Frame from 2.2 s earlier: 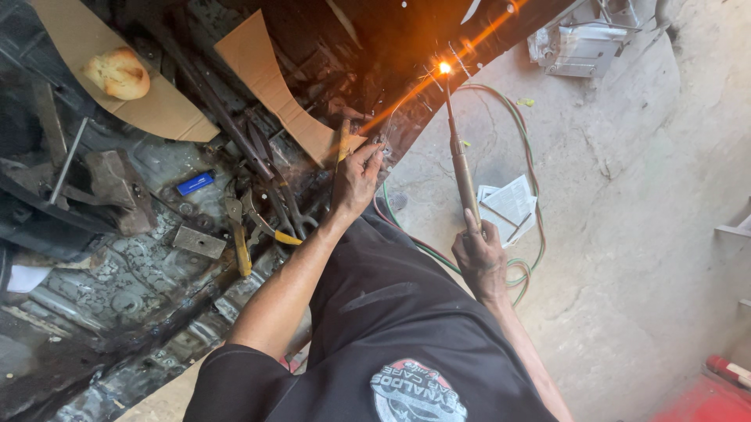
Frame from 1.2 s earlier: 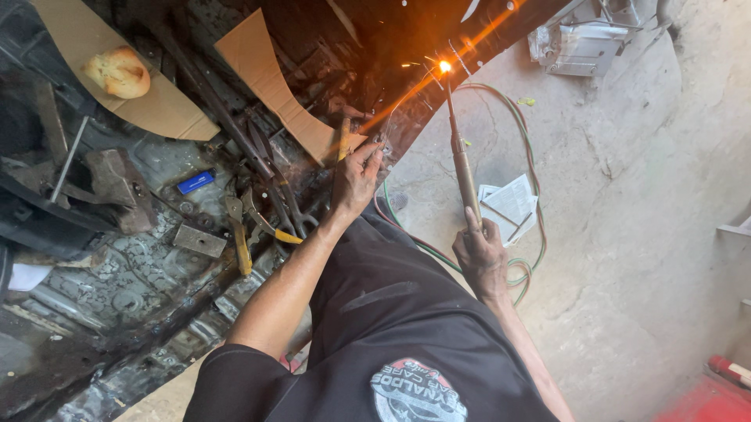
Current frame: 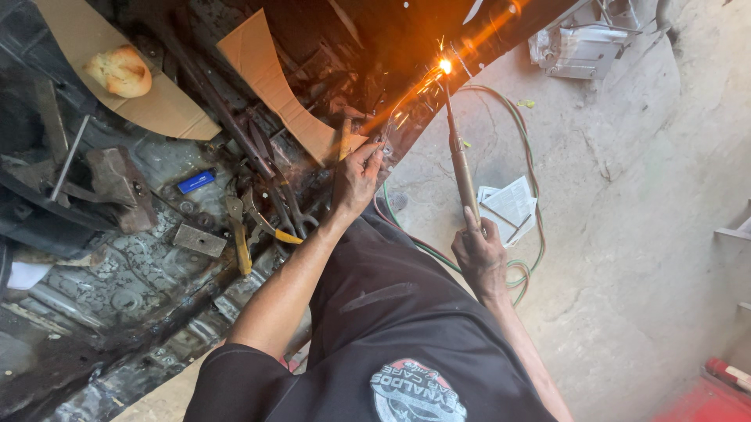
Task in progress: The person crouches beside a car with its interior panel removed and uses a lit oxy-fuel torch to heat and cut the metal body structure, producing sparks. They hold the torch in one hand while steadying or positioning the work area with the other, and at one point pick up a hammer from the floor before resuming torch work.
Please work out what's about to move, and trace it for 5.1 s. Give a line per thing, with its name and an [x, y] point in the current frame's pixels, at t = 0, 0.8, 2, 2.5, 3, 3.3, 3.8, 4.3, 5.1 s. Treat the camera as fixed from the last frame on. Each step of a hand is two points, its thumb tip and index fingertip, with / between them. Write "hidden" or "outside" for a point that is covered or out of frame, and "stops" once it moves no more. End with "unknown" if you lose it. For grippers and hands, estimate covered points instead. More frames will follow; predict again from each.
right hand: [458, 238]/[467, 208] [454, 248]/[466, 224] stops

